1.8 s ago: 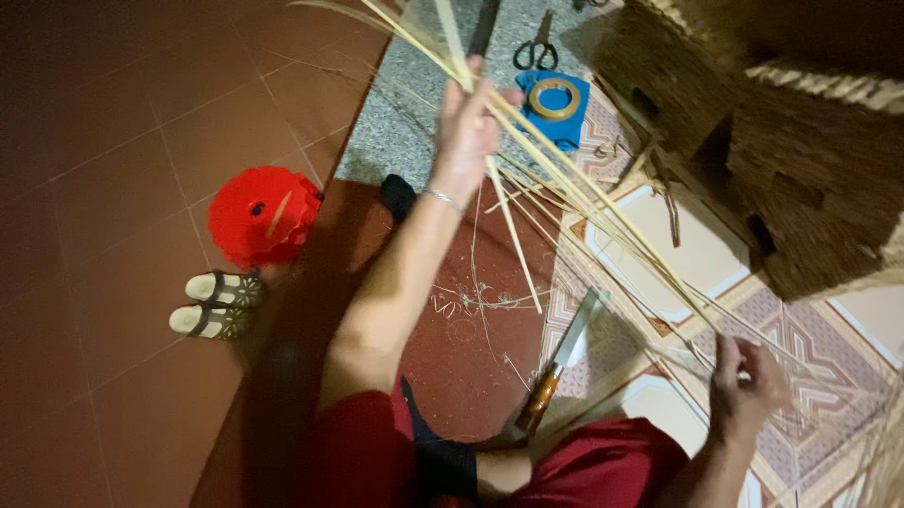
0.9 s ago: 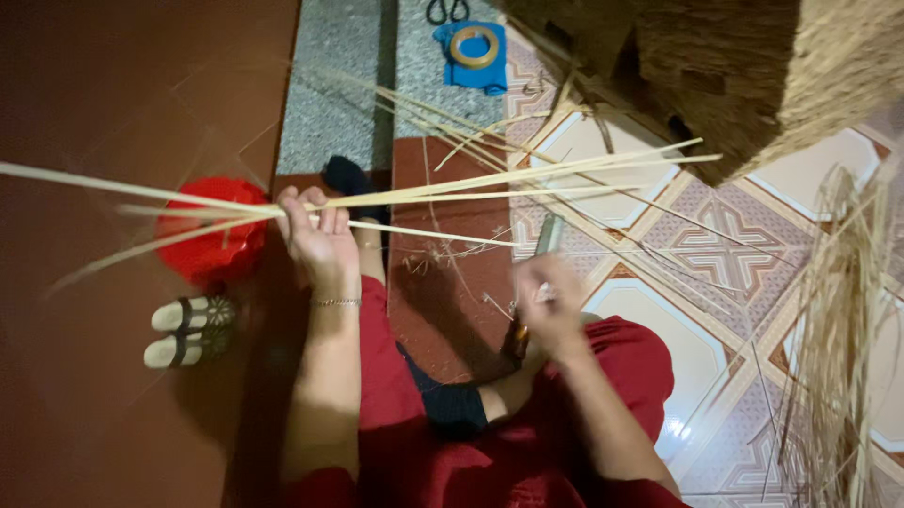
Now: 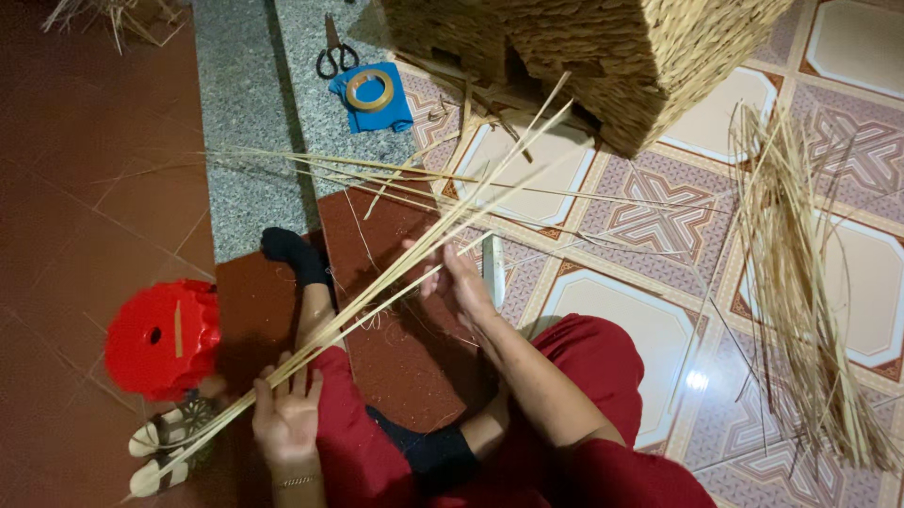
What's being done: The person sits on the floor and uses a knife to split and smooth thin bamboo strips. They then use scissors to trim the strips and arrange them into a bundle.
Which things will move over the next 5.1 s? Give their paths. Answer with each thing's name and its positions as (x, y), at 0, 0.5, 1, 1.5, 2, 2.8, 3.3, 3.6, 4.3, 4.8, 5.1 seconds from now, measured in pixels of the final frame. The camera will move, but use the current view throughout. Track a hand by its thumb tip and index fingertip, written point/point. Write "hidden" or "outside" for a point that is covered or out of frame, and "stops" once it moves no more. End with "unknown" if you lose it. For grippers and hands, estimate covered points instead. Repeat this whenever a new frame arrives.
bundle of thin bamboo strips: (367, 296) (384, 314) (378, 332) (408, 306) (399, 324) (415, 333) (414, 326) (418, 325) (422, 332) stops
left hand: (252, 382)/(267, 372) (222, 428)/(233, 420) (262, 418)/(275, 431) (422, 305)/(425, 291) (392, 337)/(396, 334) (417, 341)/(418, 338) (423, 333)/(426, 324) (426, 332)/(425, 321) (422, 340)/(425, 324) stops
right hand: (451, 240)/(428, 229) (493, 228)/(475, 211) (486, 238)/(475, 235) (458, 265)/(440, 261) (539, 228)/(527, 206) (533, 248)/(524, 225) (520, 263)/(531, 228) (477, 284)/(496, 267) (527, 258)/(533, 251) (518, 271)/(519, 264) (526, 272)/(523, 267)

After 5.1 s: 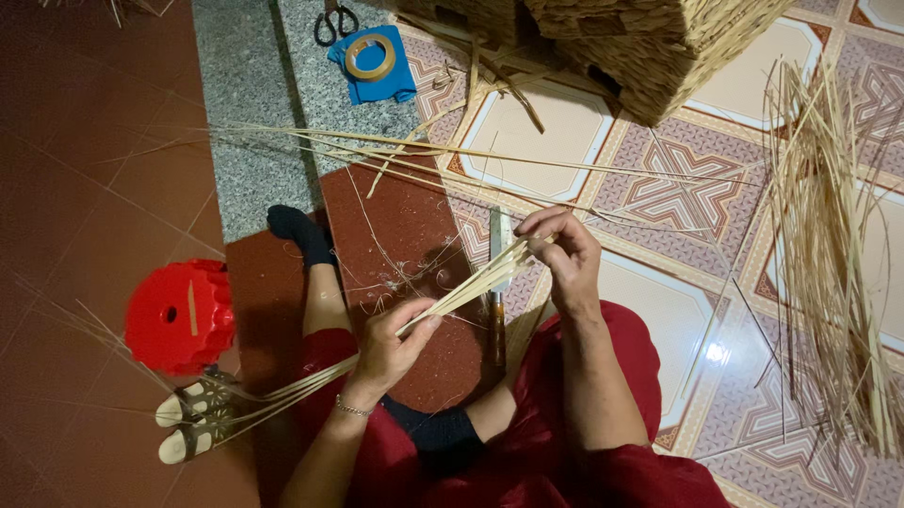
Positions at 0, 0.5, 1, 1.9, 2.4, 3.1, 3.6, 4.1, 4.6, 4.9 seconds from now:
bundle of thin bamboo strips: (432, 310) (433, 316) (424, 306) (432, 294) (433, 287) (335, 307) (364, 327) (338, 331) (343, 310) (313, 316)
wooden-handled knife: (496, 291) (496, 291) (496, 291) (496, 291) (496, 291) (496, 291) (496, 291) (496, 291) (511, 267) (509, 248)
left hand: (435, 319)/(437, 302) (433, 323)/(433, 313) (428, 312)/(429, 309) (432, 301)/(436, 290) (436, 289)/(441, 288) (387, 280)/(389, 279) (393, 323)/(390, 320) (346, 329)/(352, 328) (390, 282)/(392, 289) (333, 307)/(336, 304)
right hand: (539, 246)/(536, 242) (600, 224)/(537, 191) (566, 230)/(530, 202) (507, 247)/(496, 224) (483, 268)/(472, 253) (523, 226)/(549, 183) (449, 295)/(455, 287) (492, 258)/(500, 243) (504, 281)/(514, 269) (502, 277)/(524, 251)

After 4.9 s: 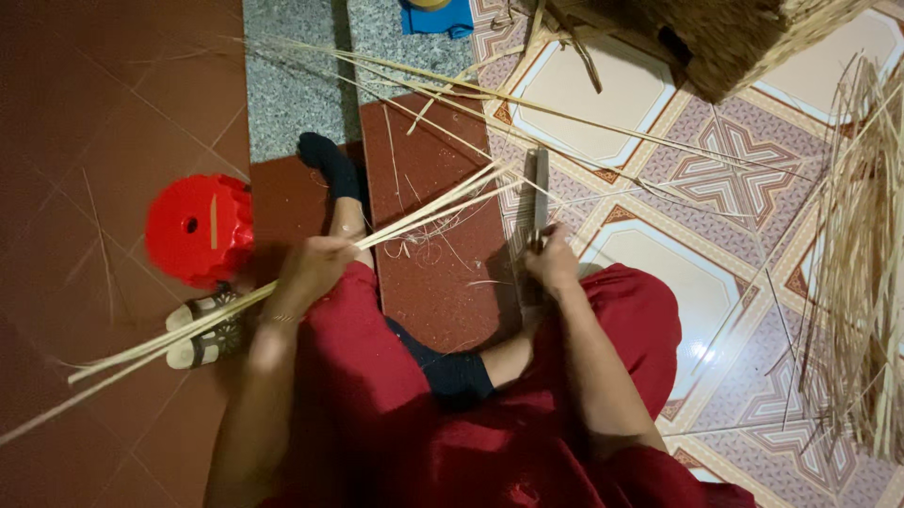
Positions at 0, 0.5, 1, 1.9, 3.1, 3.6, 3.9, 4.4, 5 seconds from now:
bundle of thin bamboo strips: (332, 257) (302, 261) (275, 271) (227, 334) (267, 294) (138, 295) (204, 267) (208, 189) (272, 240)
wooden-handled knife: (538, 219) (570, 194) (580, 157) (582, 190) (607, 179) (626, 238) (576, 228) (499, 207) (539, 156)
left hand: (353, 251)/(355, 248) (312, 262)/(313, 258) (320, 254)/(316, 257) (247, 329)/(245, 336) (343, 278)/(334, 286) (171, 275)/(159, 279) (222, 260)/(228, 252) (231, 147)/(227, 142) (298, 201)/(304, 187)
right hand: (524, 248)/(551, 225) (578, 228)/(580, 208) (582, 178)/(587, 163) (586, 220)/(592, 199) (612, 208)/(619, 185) (634, 260)/(633, 234) (600, 255)/(601, 245) (518, 243)/(513, 219) (561, 201)/(556, 159)

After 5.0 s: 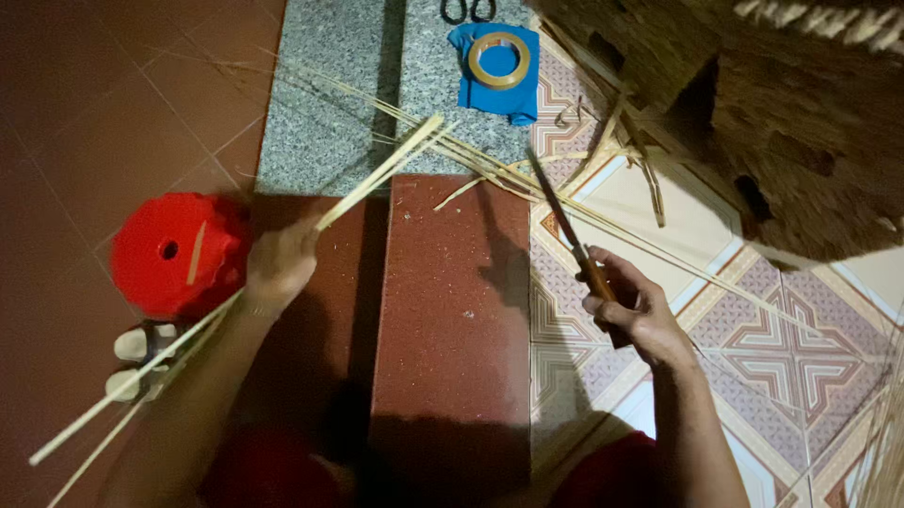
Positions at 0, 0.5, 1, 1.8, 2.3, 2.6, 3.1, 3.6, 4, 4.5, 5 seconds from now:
bundle of thin bamboo strips: (275, 265) (293, 302) (314, 310) (326, 346) (322, 339) (324, 317) (330, 279) (310, 299) (310, 325) (314, 298) (355, 250)
wooden-handled knife: (576, 247) (535, 91) (613, 127) (533, 26) (516, 38) (548, 103) (627, 161) (608, 167) stops
black-handled scissors: (468, 8) (468, 8) (468, 8) (468, 8) (473, 36) (493, 68) (507, 107) (507, 107) (513, 115) (541, 107) (490, 303)
roll of tape: (499, 59) (508, 58) (572, 101) (600, 139) stops
blue cloth: (497, 78) (508, 79) (571, 115) (592, 152) stops
left hand: (312, 229)/(321, 214) (308, 293)/(310, 278) (329, 298)/(335, 285) (317, 356)/(323, 338) (313, 351)/(320, 333) (315, 326)/(318, 310) (322, 287)/(326, 275) (302, 315)/(298, 301) (300, 344)/(299, 325) (304, 307)/(303, 293) (358, 250)/(354, 247)
right hand: (589, 299)/(593, 252) (557, 128)/(553, 118) (652, 155)/(656, 155) (574, 59)/(570, 44) (561, 68)/(562, 71) (611, 130)/(612, 130) (631, 212)/(641, 196) (517, 155)/(535, 149) (510, 120)/(532, 108) (544, 137)/(568, 122) (510, 324)/(515, 291)

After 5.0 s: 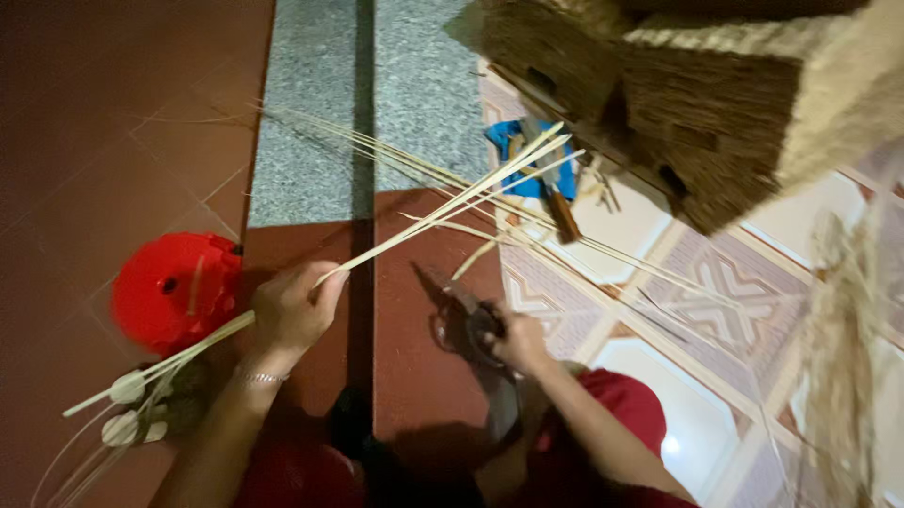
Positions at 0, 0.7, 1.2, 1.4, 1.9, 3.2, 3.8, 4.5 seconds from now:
bundle of thin bamboo strips: (339, 270) (385, 281) (433, 299) (445, 286) (505, 286) (504, 320) (472, 291) (212, 186)
black-handled scissors: (466, 313) (466, 336) stops
left hand: (342, 270)/(338, 268) (353, 298)/(357, 306) (395, 309)/(395, 305) (393, 308)/(389, 300) (444, 293)/(442, 291) (350, 278)/(363, 282) (335, 250)/(337, 224) outside
right hand: (487, 333)/(487, 302) (490, 305)/(487, 265) (582, 277)/(559, 273) (671, 267)/(655, 266) (799, 286)/(777, 286) (766, 361)/(752, 362) (710, 341)/(700, 344) (498, 307)/(473, 316)

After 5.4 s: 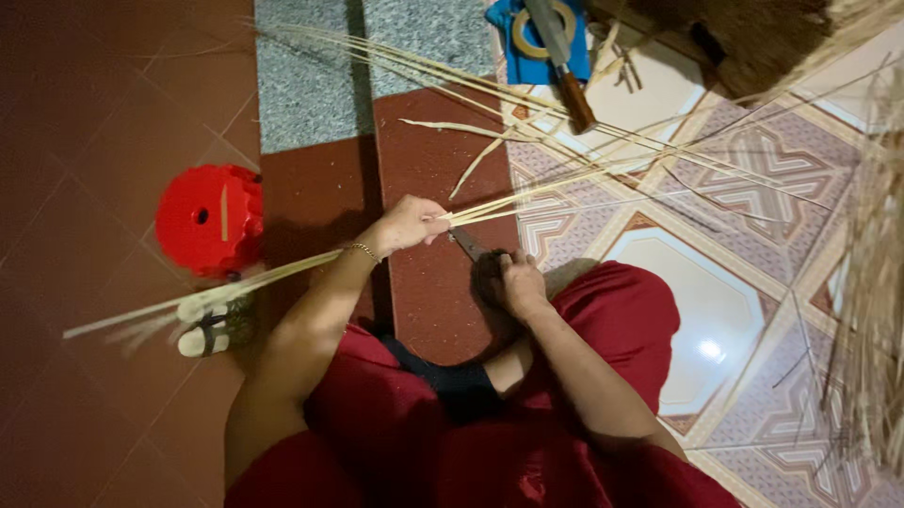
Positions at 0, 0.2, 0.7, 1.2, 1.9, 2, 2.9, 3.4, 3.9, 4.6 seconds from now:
bundle of thin bamboo strips: (452, 219) (450, 226) (457, 221) (458, 216) (460, 219) (462, 221) (466, 245) (469, 249) (470, 256) (465, 257)
black-handled scissors: (480, 258) (480, 265) (484, 272) (489, 278) (498, 299) (501, 303) (487, 283) (490, 280) (489, 289) (486, 288)
left hand: (445, 226)/(444, 231) (447, 232)/(444, 236) (451, 226)/(446, 231) (451, 222)/(448, 226) (456, 225)/(453, 230) (456, 226)/(453, 231) (469, 250)/(462, 259) (470, 255)/(466, 264) (472, 263)/(469, 269) (466, 261)/(461, 266)
right hand: (494, 279)/(501, 258) (499, 280)/(500, 259) (500, 292)/(510, 276) (489, 299)/(512, 265) (485, 311)/(484, 304) (495, 310)/(488, 313) (495, 292)/(481, 278) (495, 287)/(477, 292) (475, 301)/(476, 299) (477, 303)/(475, 301)

